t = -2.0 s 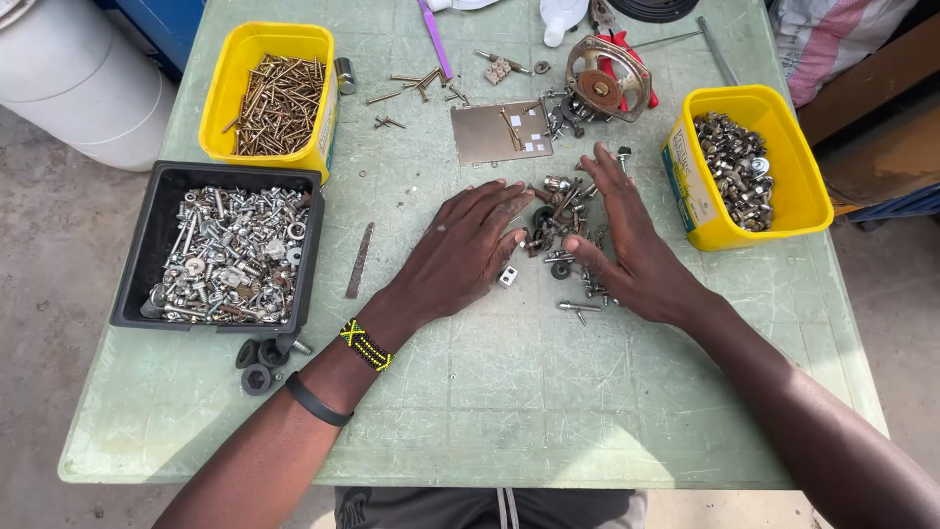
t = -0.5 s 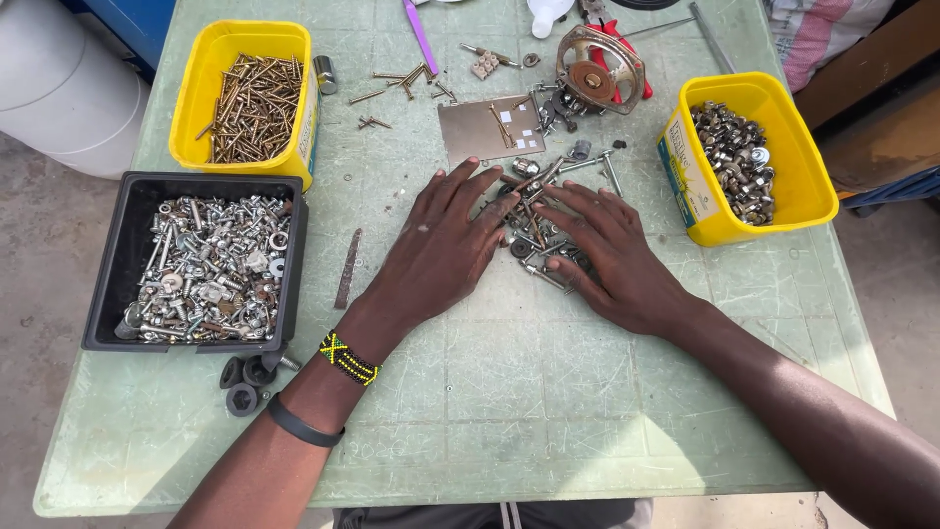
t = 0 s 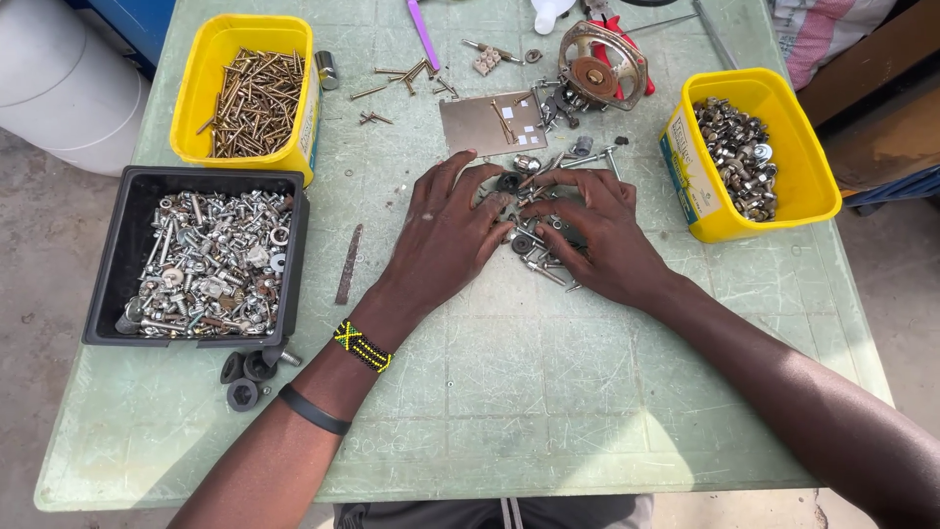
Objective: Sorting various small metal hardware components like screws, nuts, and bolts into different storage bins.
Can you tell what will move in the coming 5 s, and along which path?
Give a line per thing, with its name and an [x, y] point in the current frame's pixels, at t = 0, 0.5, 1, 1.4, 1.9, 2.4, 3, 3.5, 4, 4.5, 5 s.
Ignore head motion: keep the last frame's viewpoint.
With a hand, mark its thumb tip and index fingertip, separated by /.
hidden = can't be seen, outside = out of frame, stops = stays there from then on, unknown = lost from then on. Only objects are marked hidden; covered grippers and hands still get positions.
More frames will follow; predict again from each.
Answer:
short silver bolt: hidden [540, 212] [543, 233] [821, 73] hidden hidden hidden hidden hidden hidden hidden
short silver bolt: hidden hidden hidden hidden hidden hidden [546, 228] [536, 222] [544, 234] [644, 158] hidden
left hand: [510, 223]/[504, 207] [529, 223]/[528, 207] [545, 242]/[542, 211] [496, 210]/[525, 200] [489, 217]/[511, 186] [491, 220]/[502, 190] [510, 223]/[506, 204] [522, 228]/[518, 205] [537, 245]/[537, 214] [515, 215]/[523, 207] [482, 214]/[510, 195]
right hand: [540, 227]/[525, 210] [549, 221]/[544, 206] [556, 234]/[558, 227] [839, 72]/[843, 74] [723, 139]/[708, 142] [563, 272]/[542, 255] [559, 236]/[559, 220] [552, 238]/[550, 212] [557, 235]/[554, 223] [656, 168]/[651, 161] [782, 102]/[767, 96]

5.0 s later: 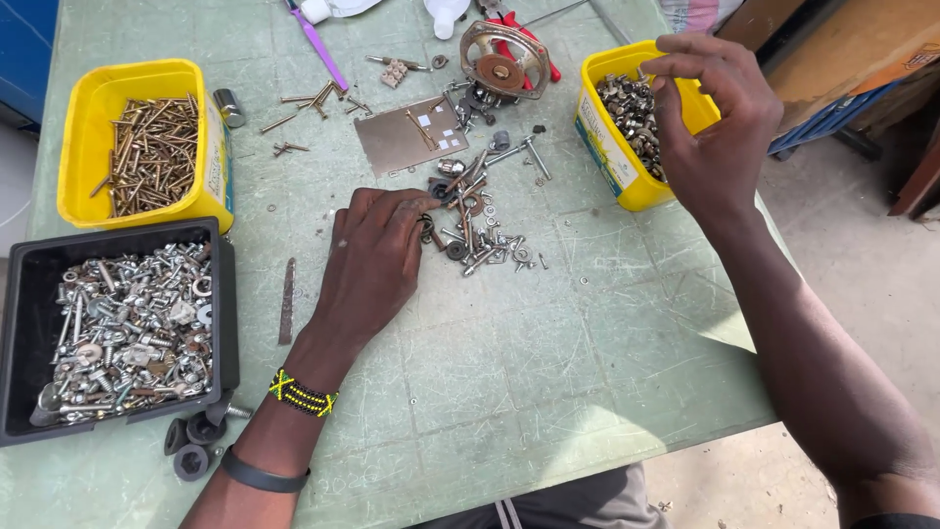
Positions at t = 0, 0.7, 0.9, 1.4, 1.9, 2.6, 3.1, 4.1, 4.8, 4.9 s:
long silver screw: hidden [470, 251] [468, 247] [481, 231] [475, 235] [367, 170] [21, 300] hidden hidden hidden
left hand: [412, 226]/[435, 203] [463, 261]/[461, 240] [447, 251]/[454, 234] [468, 258]/[463, 210] [473, 253]/[467, 220] [362, 183]/[353, 173] [73, 317]/[20, 327] [487, 216]/[479, 196] [461, 210]/[465, 201] [460, 208]/[465, 198]
right hand: [664, 71]/[649, 67] [483, 259]/[470, 239] [484, 246]/[472, 238] [504, 221]/[492, 211] [499, 225]/[492, 210] [494, 220]/[489, 204] [494, 227]/[487, 206] [499, 210]/[494, 195] [498, 221]/[492, 202] [500, 220]/[494, 201]

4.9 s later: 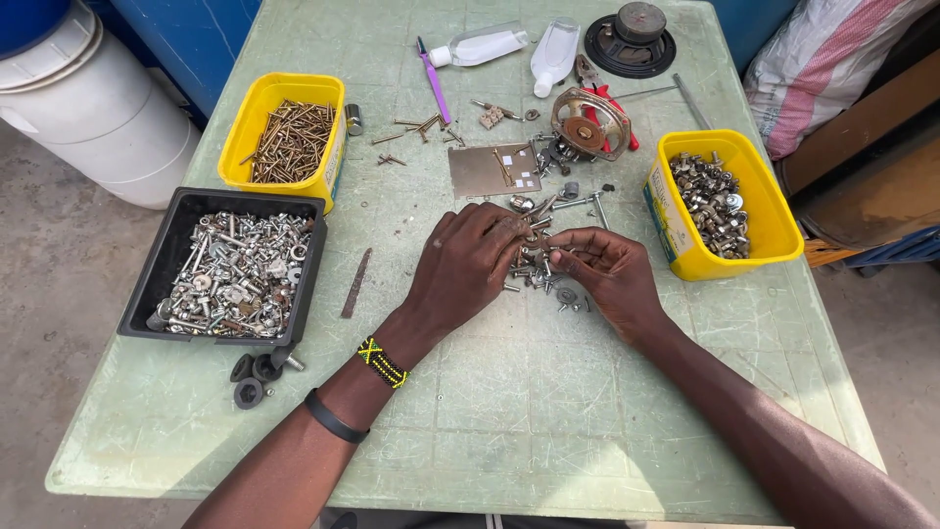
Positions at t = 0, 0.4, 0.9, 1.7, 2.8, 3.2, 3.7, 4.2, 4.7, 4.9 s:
thin metal screw: [536, 242] [530, 217] [272, 123] hidden hidden hidden hidden hidden hidden hidden
left hand: [520, 239]/[525, 231] [512, 233]/[518, 221] [262, 132]/[260, 123] [492, 246]/[508, 216] [538, 242]/[536, 223] [540, 236]/[526, 232] [523, 221]/[510, 219] [228, 149]/[214, 169] [543, 265]/[537, 229] [547, 264]/[542, 240]

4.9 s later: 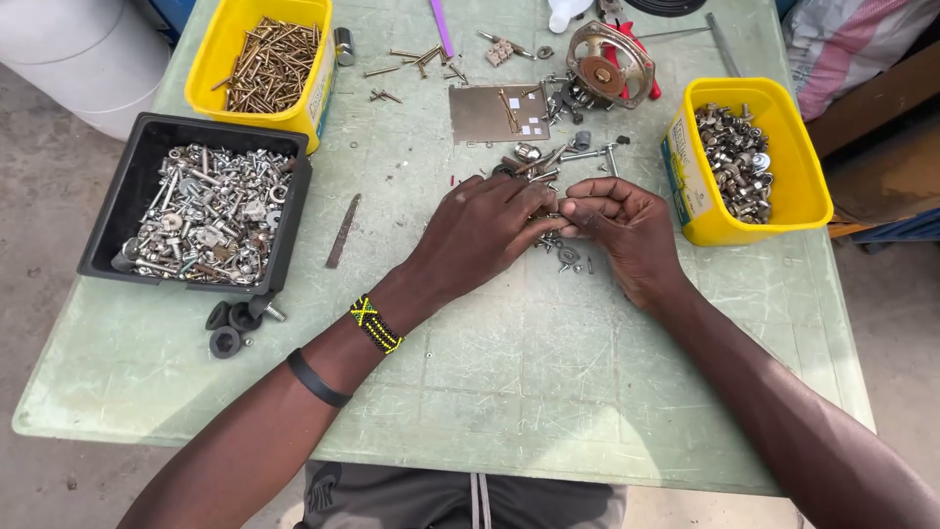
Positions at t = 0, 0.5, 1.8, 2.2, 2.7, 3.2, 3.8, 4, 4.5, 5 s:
small ring washer: [555, 213] [444, 122] hidden hidden hidden hidden hidden hidden hidden hidden
brass screw: hidden hidden [559, 208] [542, 173] hidden hidden hidden hidden hidden hidden
slim silver screw: hidden hidden hidden hidden hidden hidden [533, 215] [542, 215] [524, 190] [309, 67]
left hand: [553, 225]/[549, 197] [423, 129]/[441, 107] [561, 216]/[561, 183] [541, 181]/[536, 166] [230, 24]/[213, 108] [427, 113]/[396, 153] [528, 219]/[525, 197] [538, 230]/[534, 203] [509, 191]/[505, 175] [293, 71]/[270, 60]
right hand: [568, 208]/[569, 195] [572, 198]/[561, 198] [575, 207]/[561, 160] [585, 191]/[564, 166] [523, 243]/[512, 213] [529, 237]/[528, 217] [553, 213]/[551, 211] [561, 208]/[558, 209] [557, 209]/[548, 204] [549, 218]/[540, 210]

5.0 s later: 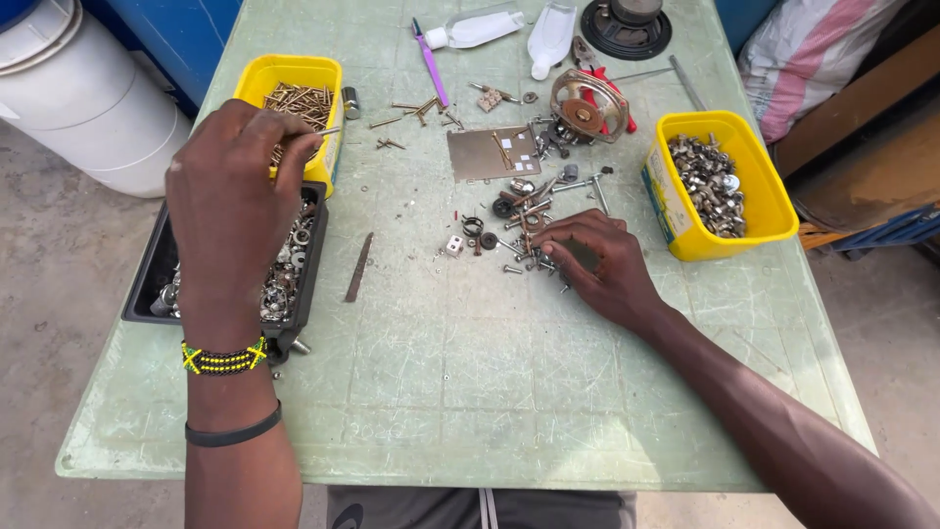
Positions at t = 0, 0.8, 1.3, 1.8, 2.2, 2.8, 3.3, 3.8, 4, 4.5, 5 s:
left hand: [314, 135]/[295, 128] [309, 121]/[296, 159] [513, 258]/[506, 247] [505, 252]/[515, 242] [515, 246]/[516, 232] [531, 249]/[532, 231] [528, 247]/[533, 228] [516, 239]/[522, 230] [516, 241]/[522, 232] [520, 236]/[524, 216] [501, 219]/[490, 198]
right hand: [542, 247]/[534, 240] [538, 246]/[528, 244] [554, 267]/[541, 233] [529, 268]/[521, 234] [544, 245]/[536, 239] [545, 246]/[539, 239] [538, 255]/[536, 240] [549, 246]/[547, 234] stops

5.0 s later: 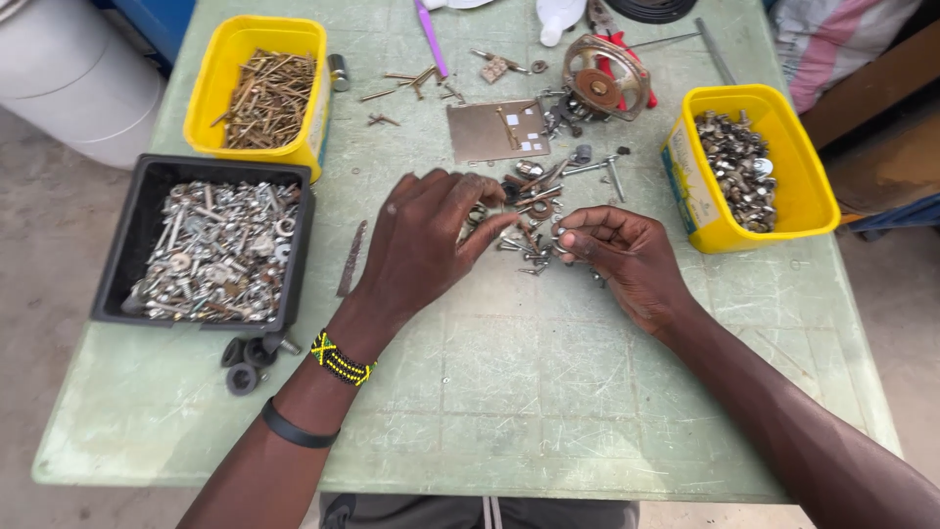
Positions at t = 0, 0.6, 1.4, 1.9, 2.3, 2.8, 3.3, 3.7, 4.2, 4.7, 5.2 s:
silver washer: [561, 242] [564, 237] [568, 239] [565, 239] [565, 238] [560, 249] [570, 225] [573, 233] [559, 222] [328, 188] hidden
left hand: [514, 216]/[501, 192] [370, 183]/[354, 159] [554, 233]/[567, 223] [550, 234]/[564, 226] [519, 197]/[518, 178] [190, 127]/[201, 168] [574, 240]/[574, 211] [567, 240]/[574, 225] [559, 225]/[556, 210] [319, 182]/[305, 181] [506, 210]/[510, 192]
right hand: [564, 239]/[562, 223] [570, 240]/[568, 223] [570, 240]/[568, 229] [567, 238]/[565, 228] [569, 236]/[569, 223] [563, 246]/[564, 235] [586, 229]/[586, 211] [581, 232]/[583, 217] [580, 227]/[575, 214] [575, 240]/[566, 224] [571, 236]/[559, 216]

